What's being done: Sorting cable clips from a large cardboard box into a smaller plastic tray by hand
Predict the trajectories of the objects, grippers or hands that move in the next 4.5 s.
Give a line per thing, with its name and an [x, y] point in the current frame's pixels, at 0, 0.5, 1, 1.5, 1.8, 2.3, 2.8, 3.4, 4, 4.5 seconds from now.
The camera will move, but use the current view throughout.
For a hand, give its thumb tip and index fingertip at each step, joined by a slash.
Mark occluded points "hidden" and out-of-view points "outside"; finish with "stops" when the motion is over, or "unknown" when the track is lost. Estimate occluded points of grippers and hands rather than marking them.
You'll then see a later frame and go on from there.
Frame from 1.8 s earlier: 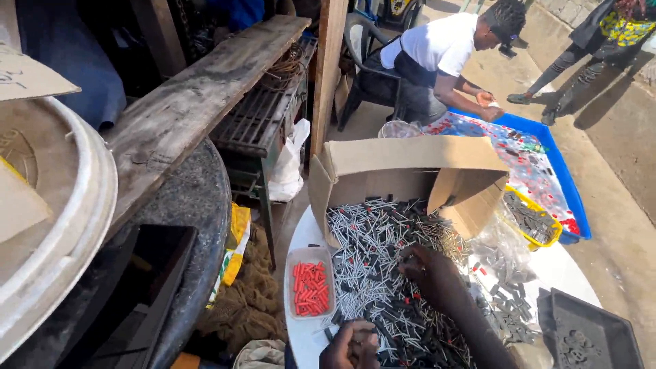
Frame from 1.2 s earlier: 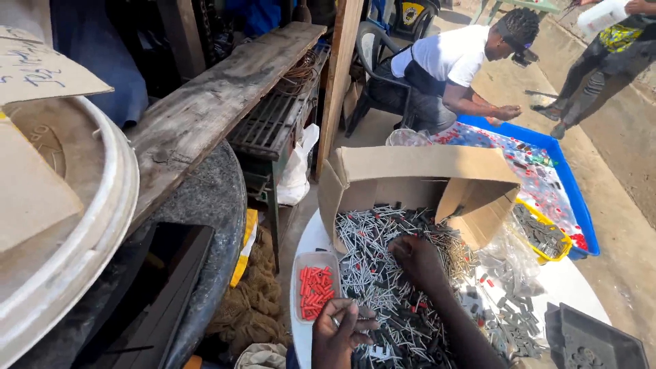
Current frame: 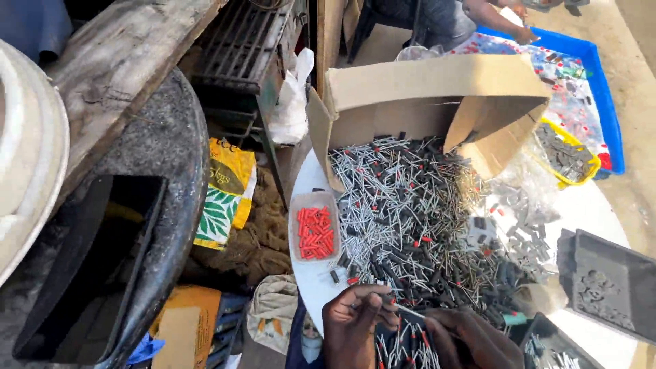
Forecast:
black cable clip with nail: [390, 303] [384, 309] [371, 317] [356, 315] [345, 314] [318, 308] [297, 311] [302, 311] [399, 319] [412, 349]
left hand: [378, 294]/[386, 289] [377, 302]/[379, 297] [364, 312]/[365, 307] [350, 311]/[354, 310] [337, 310]/[343, 310] [308, 303]/[318, 308] [284, 305]/[296, 308] [291, 305]/[301, 307] [387, 309]/[397, 319] [403, 334]/[411, 351]
right hand: [428, 318]/[426, 318] [417, 345]/[405, 309] [387, 320]/[384, 329] [373, 324]/[373, 309] [401, 242]/[414, 249] [413, 240]/[420, 243] [345, 277]/[357, 273] [350, 284]/[345, 276] [474, 340]/[471, 328] outside

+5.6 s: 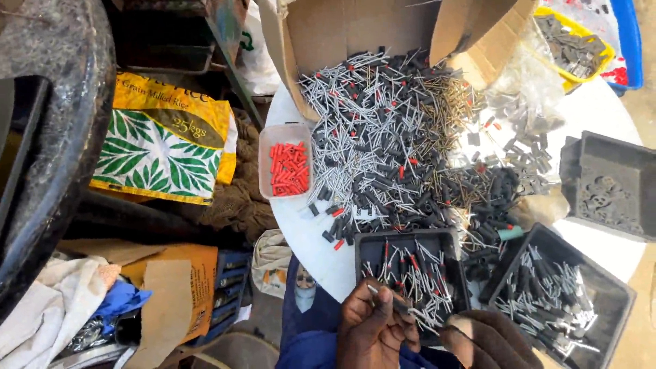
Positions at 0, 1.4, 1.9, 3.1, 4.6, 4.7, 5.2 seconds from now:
black cable clip with nail: [398, 306] [402, 305] [392, 308] [403, 314] [402, 320] [406, 325] [395, 326]
silver nail: [430, 327] [418, 332] [404, 333] [416, 338] hidden hidden hidden
left hand: [389, 288]/[393, 304] [392, 292]/[399, 290] [390, 286]/[392, 294] [398, 294]/[403, 305] [402, 308]/[405, 312] [402, 305]/[405, 315] [390, 318]/[393, 315]
right hand: [445, 338]/[441, 334] [442, 320]/[434, 333] [416, 334]/[408, 330] [424, 330]/[413, 336] [416, 322]/[422, 345] [422, 325]/[419, 342] [410, 333]/[405, 342]

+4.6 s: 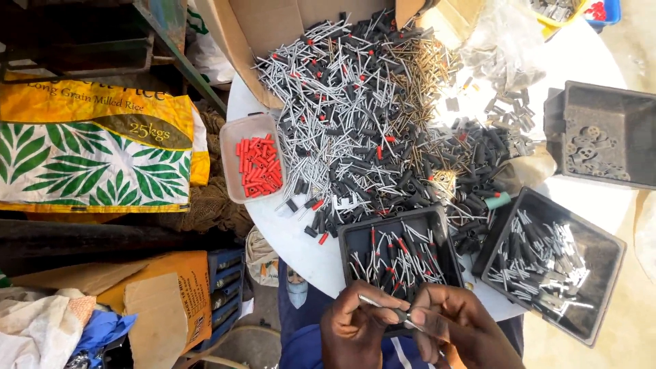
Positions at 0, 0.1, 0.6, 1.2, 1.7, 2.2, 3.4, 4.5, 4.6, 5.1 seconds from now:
black and red cable clip with nail: hidden hidden hidden hidden hidden hidden hidden [402, 106] [404, 114] [383, 244]
left hand: [394, 305]/[398, 305] [394, 301]/[399, 307] [385, 310]/[389, 304] [386, 284]/[376, 245] [295, 273]/[250, 234] [306, 230]/[301, 221] [314, 124]/[329, 112] [413, 100]/[410, 96] [415, 105]/[412, 102] [386, 240]/[386, 235]
right hand: [411, 313]/[420, 334] [417, 316]/[416, 332] [406, 324]/[402, 332] [428, 308]/[434, 283] [418, 255]/[423, 240] [321, 187]/[317, 181] [461, 221]/[456, 229] [454, 115]/[443, 116] [454, 128]/[449, 124] [418, 267]/[416, 265]

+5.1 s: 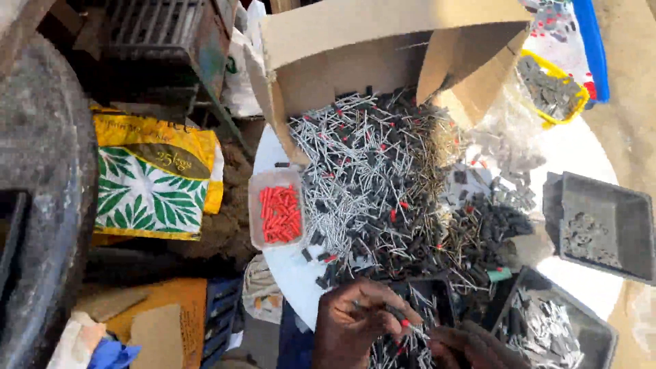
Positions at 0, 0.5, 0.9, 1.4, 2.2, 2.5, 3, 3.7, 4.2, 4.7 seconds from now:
black and red cable clip with nail: [397, 315] [369, 355] [324, 340] [303, 337] [303, 328] [323, 307] [342, 315] [347, 329] [363, 324] [369, 333]
silver nail: hidden hidden hidden hidden hidden [350, 302] [356, 336] [358, 347] hidden hidden
left hand: [400, 312]/[399, 305] [349, 352]/[370, 342] [312, 331]/[330, 324] [290, 327]/[308, 320] [290, 316]/[307, 311] [307, 298]/[325, 291] [330, 305]/[348, 302] [339, 313]/[351, 309] [350, 314]/[362, 314] [355, 324]/[370, 331]
right hand: [427, 339]/[425, 336] outside/[384, 359] [355, 287]/[356, 283] [339, 248]/[350, 249] [352, 250]/[349, 250] [358, 309]/[356, 304] [367, 342]/[363, 342] [375, 347]/[362, 338] [379, 335]/[391, 320] [381, 343]/[390, 330]

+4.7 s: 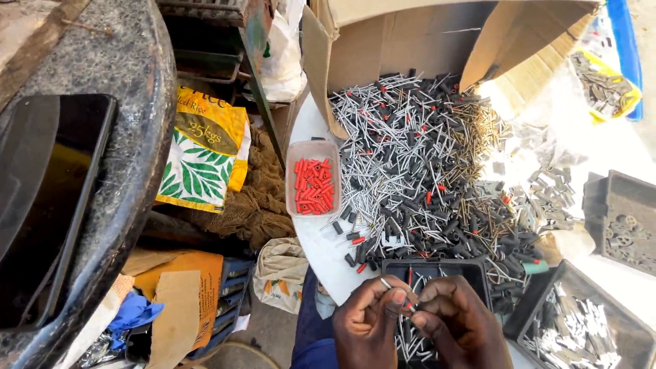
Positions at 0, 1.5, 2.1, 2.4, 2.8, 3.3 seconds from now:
left hand: [399, 287]/[410, 298] [364, 287]/[365, 284] [351, 258]/[347, 248] [351, 249]/[349, 243] [367, 225]/[371, 217] [387, 213]/[379, 215]
right hand: [415, 316]/[423, 305] [557, 330]/[547, 339] [481, 280]/[475, 277] [474, 275]/[469, 277] [466, 302]/[463, 306] [472, 300]/[469, 303]

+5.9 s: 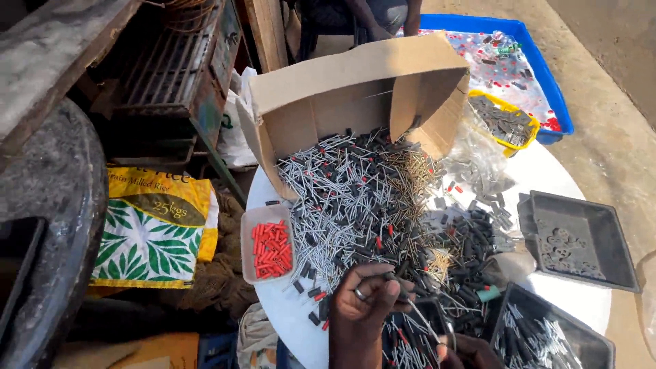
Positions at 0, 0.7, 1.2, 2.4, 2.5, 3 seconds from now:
black cable clip with nail: [401, 291] [434, 329] [405, 322] [382, 350] [361, 340] [316, 338]
left hand: [395, 283]/[389, 271] [426, 334]/[428, 317] [387, 309]/[401, 305] [372, 335]/[381, 334] [350, 330]/[359, 327] [300, 329]/[310, 324]
right hand: [437, 346]/[430, 346] [443, 354]/[456, 342] [442, 357]/[445, 362] unknown

